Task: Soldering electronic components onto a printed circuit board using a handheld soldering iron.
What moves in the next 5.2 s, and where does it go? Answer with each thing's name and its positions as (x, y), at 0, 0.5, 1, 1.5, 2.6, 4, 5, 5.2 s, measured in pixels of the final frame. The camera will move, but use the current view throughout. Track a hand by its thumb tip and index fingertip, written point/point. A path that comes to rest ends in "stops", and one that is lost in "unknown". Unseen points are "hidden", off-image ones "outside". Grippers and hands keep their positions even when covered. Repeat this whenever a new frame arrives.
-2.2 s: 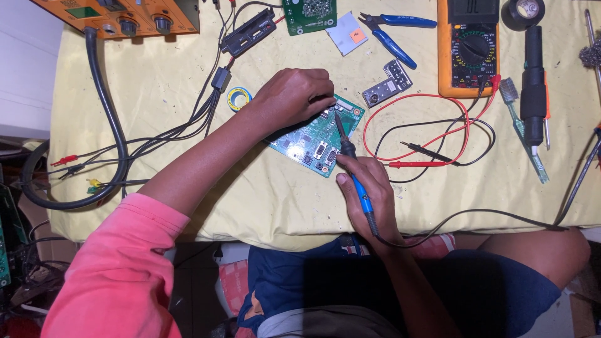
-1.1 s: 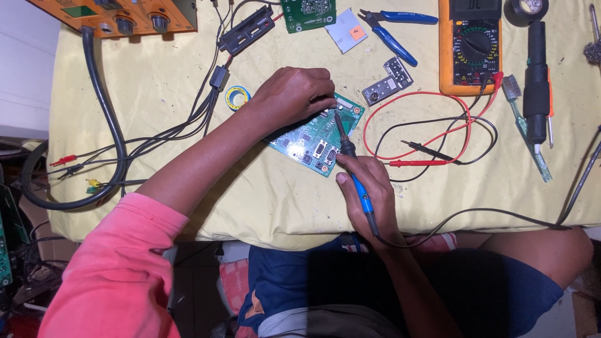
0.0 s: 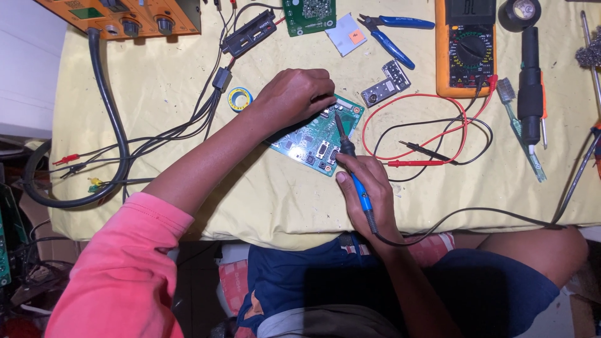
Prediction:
blue-handled soldering iron: (354, 169) (356, 168) (356, 167) (356, 167) (357, 168) (359, 166) (365, 164) (366, 164)
right hand: (341, 174)/(336, 154) (343, 174)/(338, 153) (341, 173)/(338, 151) (342, 172)/(337, 152) (341, 173)/(338, 153) (346, 172)/(340, 153) (353, 168)/(348, 150) (354, 169)/(349, 149)

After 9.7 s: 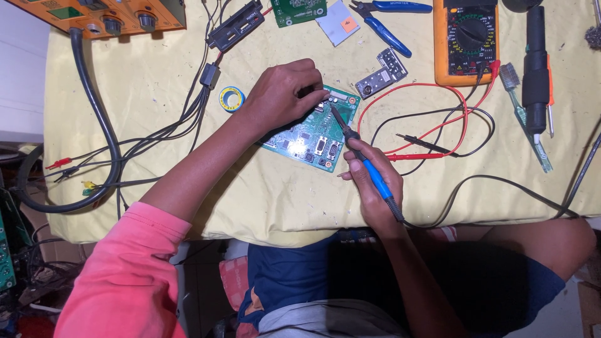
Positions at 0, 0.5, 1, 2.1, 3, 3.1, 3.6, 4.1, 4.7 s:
blue-handled soldering iron: (364, 160) (365, 160) (366, 160) (398, 162) (404, 163) (405, 163) (403, 164) (436, 127) (390, 103)
green circuit board with ports: (309, 123) (309, 123) (310, 123) (306, 123) (304, 123) (301, 127) (302, 95) (308, 95) (310, 94)
left hand: (327, 91)/(314, 93) (327, 95)/(316, 92) (329, 95)/(317, 92) (277, 149)/(263, 122) (263, 125)/(247, 108) (254, 125)/(233, 108) (257, 61)/(251, 51) (268, 57)/(267, 43) (277, 60)/(272, 39)
right hand: (353, 161)/(350, 141) (353, 162)/(350, 142) (352, 160)/(349, 142) (391, 165)/(392, 144) (396, 167)/(402, 142) (398, 168)/(404, 141) (398, 171)/(407, 141) (420, 128)/(434, 107) (374, 115)/(383, 86)

